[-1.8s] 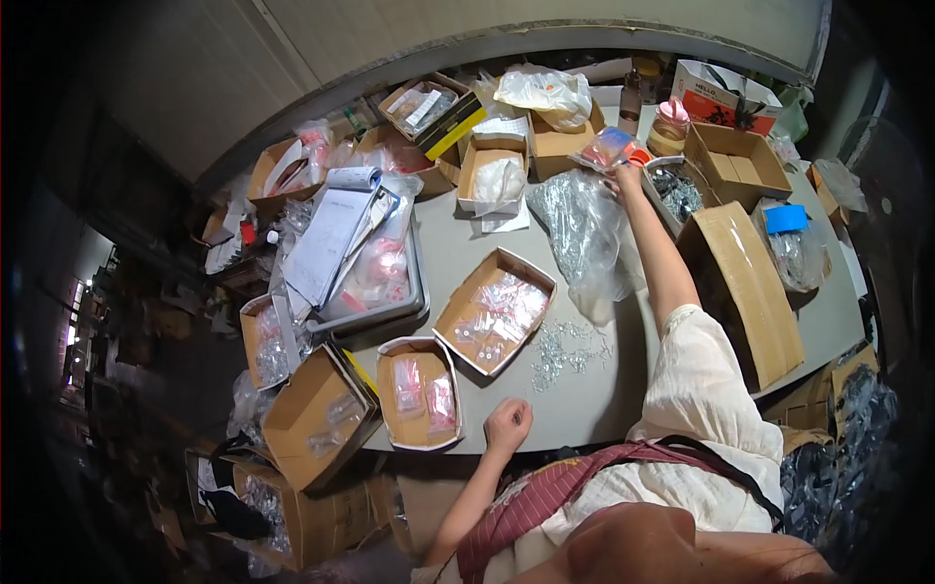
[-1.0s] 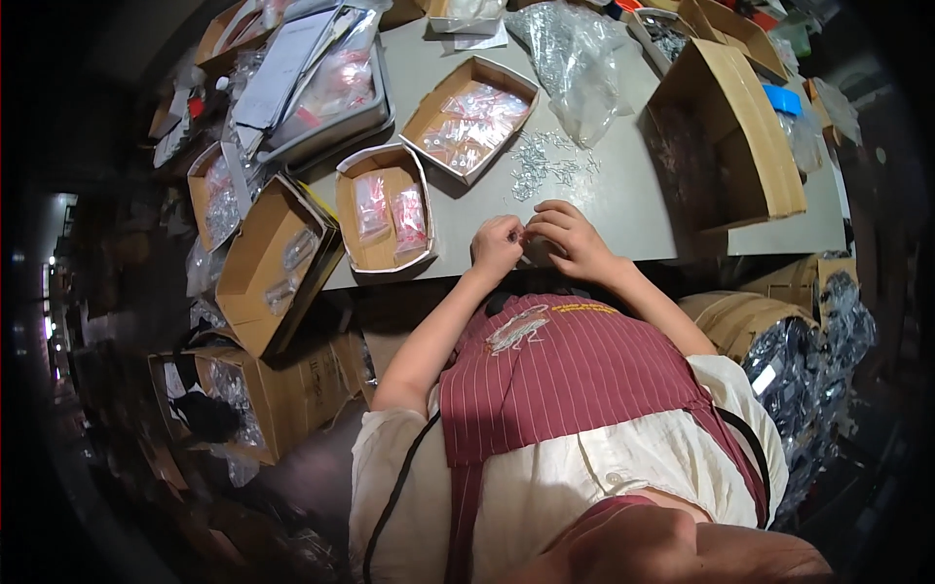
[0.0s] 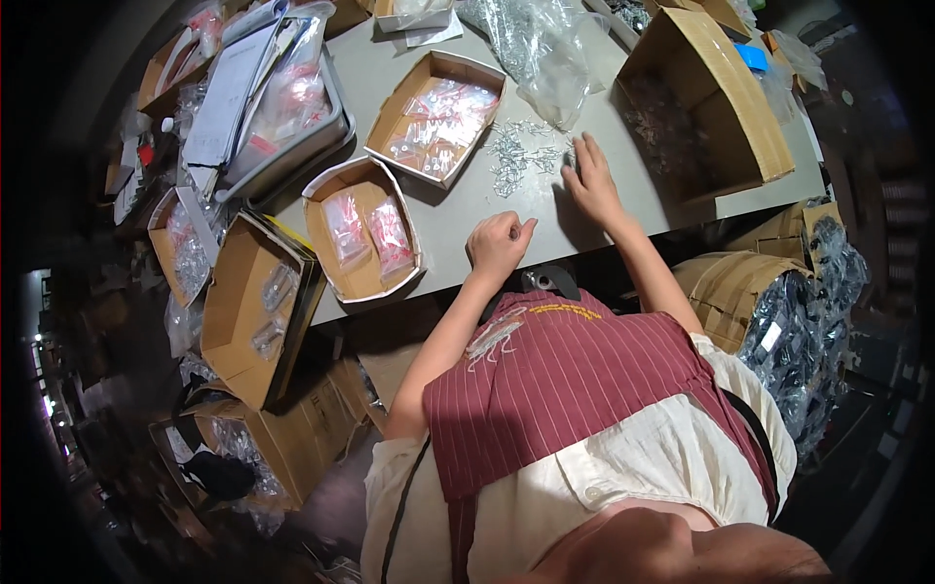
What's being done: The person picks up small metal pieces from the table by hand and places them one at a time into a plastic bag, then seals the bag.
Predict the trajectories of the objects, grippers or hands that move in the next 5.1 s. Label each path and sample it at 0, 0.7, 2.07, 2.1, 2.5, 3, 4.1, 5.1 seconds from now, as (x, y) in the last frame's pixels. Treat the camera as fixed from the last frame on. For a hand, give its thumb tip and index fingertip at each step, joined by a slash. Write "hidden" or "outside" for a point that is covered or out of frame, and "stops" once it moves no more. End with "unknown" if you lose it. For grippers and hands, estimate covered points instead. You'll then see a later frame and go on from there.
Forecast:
right hand: (562, 169)/(577, 139) (539, 228)/(540, 179) (576, 198)/(575, 181) (573, 198)/(571, 183) (563, 192)/(563, 187) (546, 196)/(543, 199) (524, 224)/(515, 219) (582, 198)/(579, 193)

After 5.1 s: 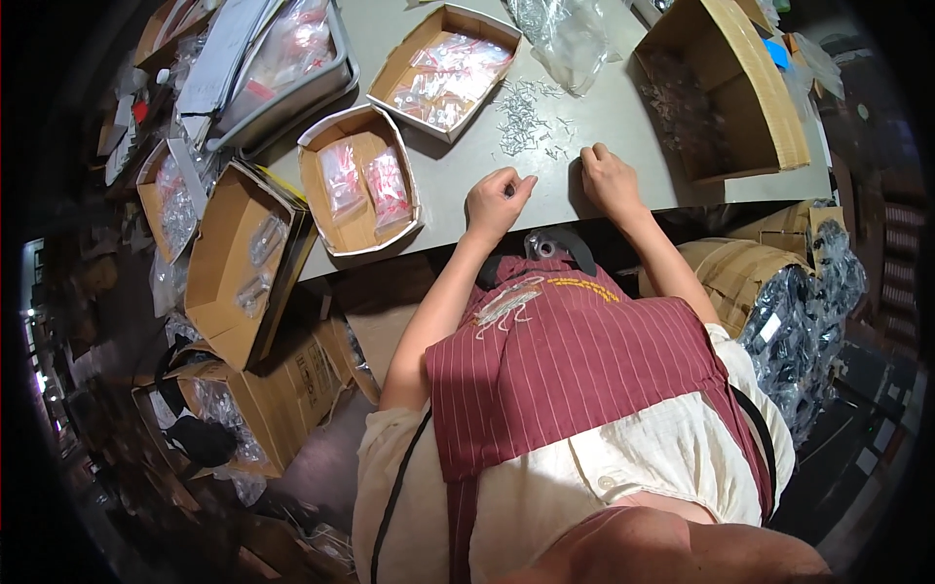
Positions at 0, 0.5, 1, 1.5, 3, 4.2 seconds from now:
small clear zip bag with red stripe: (510, 188) (508, 185) (490, 180) (460, 179) (501, 184) (458, 177)
left hand: (534, 181)/(515, 193) (529, 176)/(513, 188) (514, 164)/(510, 181) (422, 156)/(463, 173) (507, 187)/(513, 175) (405, 149)/(465, 170)
right hand: (590, 166)/(588, 161) (571, 155)/(575, 152) (573, 151)/(576, 153) (566, 153)/(573, 148) (515, 186)/(506, 175) (549, 178)/(550, 173)

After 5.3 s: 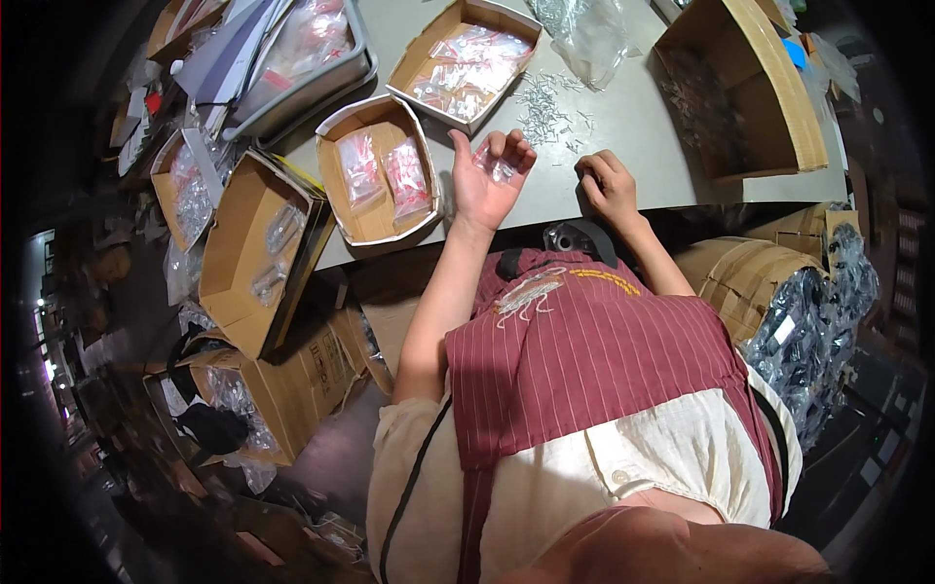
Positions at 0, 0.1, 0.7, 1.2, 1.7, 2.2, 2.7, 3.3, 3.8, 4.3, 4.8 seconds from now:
small clear zip bag with red stripe: (501, 168) (502, 162) (528, 162) (523, 196) (524, 194) (524, 183) (513, 178) stops
left hand: (451, 128)/(490, 156) (448, 119)/(490, 153) (468, 95)/(519, 150) (533, 164)/(531, 180) (546, 191)/(526, 197) (547, 177)/(531, 186) (538, 170)/(520, 181) stops

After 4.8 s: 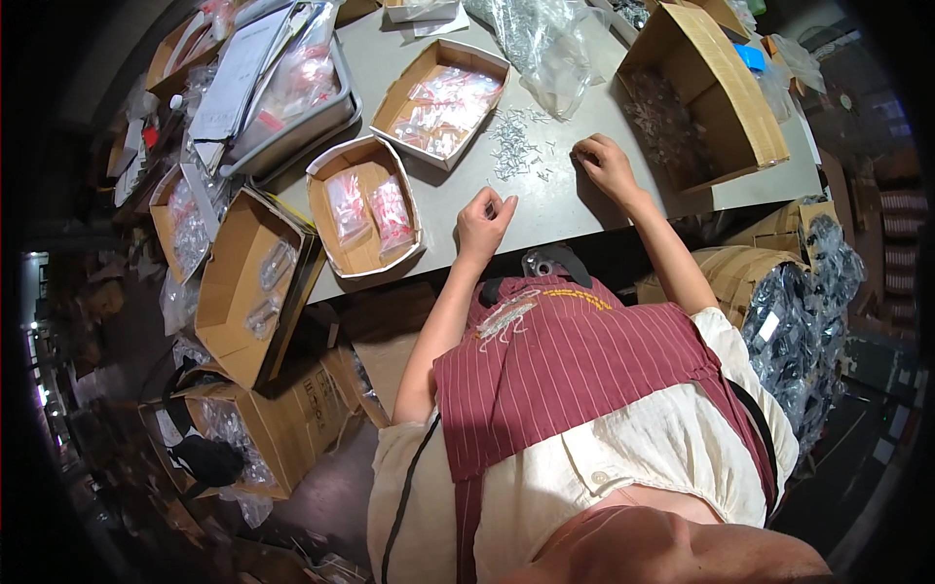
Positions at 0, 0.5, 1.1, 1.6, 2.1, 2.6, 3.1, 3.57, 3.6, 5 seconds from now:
small clear zip bag with red stripe: (489, 210) (490, 209) (490, 209) (482, 207) (481, 206) (483, 211) (488, 204) (500, 208) (501, 207) (541, 203)
left hand: (513, 199)/(498, 214) (513, 199)/(498, 213) (512, 200)/(497, 214) (506, 193)/(493, 209) (502, 193)/(489, 206) (485, 180)/(485, 203) (449, 150)/(487, 190) (466, 149)/(504, 194) (467, 149)/(505, 195) (553, 207)/(545, 202)
right hand: (583, 157)/(577, 150) (576, 156)/(558, 140) (595, 179)/(576, 167) (618, 188)/(610, 164) (604, 179)/(597, 172) (594, 178)/(590, 167) (594, 172)/(590, 164) (591, 173)/(591, 163) (591, 173)/(591, 163) (557, 190)/(552, 191)

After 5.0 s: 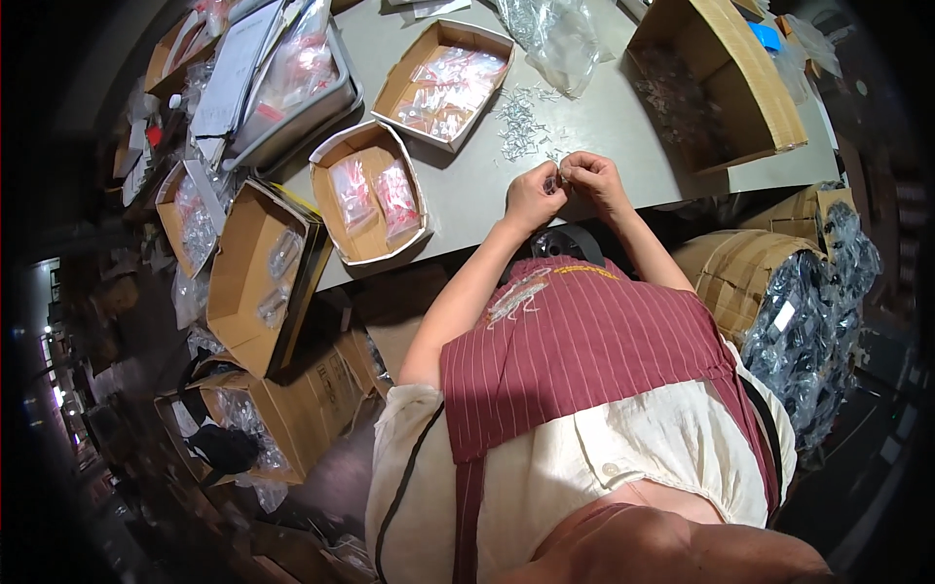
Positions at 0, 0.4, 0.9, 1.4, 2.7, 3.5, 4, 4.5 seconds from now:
right hand: (567, 170)/(562, 171) (558, 180)/(553, 177) (585, 144)/(587, 140) (599, 141)/(598, 138) (616, 162)/(592, 145) (608, 166)/(605, 158) (604, 156)/(603, 151) (610, 154)/(611, 150)

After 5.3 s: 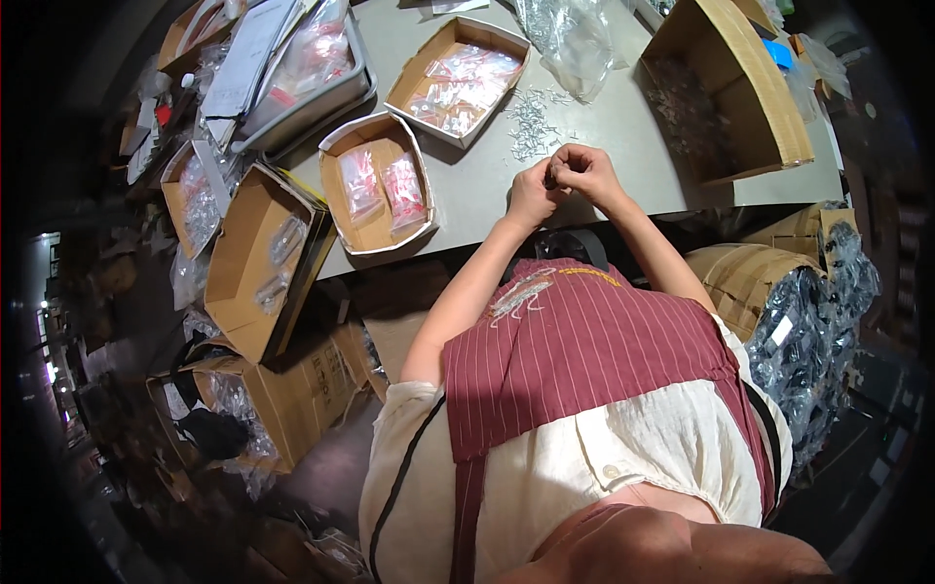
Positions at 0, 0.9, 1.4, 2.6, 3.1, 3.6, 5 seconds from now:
small clear zip bag with red stripe: (551, 180) (551, 182) (532, 182) (480, 173) (481, 173) hidden (552, 184)
left hand: (563, 185)/(560, 172) (560, 183)/(557, 175) (544, 182)/(534, 184) (498, 157)/(489, 174) (499, 157)/(490, 175) unknown
right hand: (556, 171)/(556, 172) (569, 191)/(551, 176) (573, 188)/(554, 172) (572, 169)/(566, 154) (566, 163)/(567, 159) (564, 166)/(563, 158) (649, 156)/(651, 152)

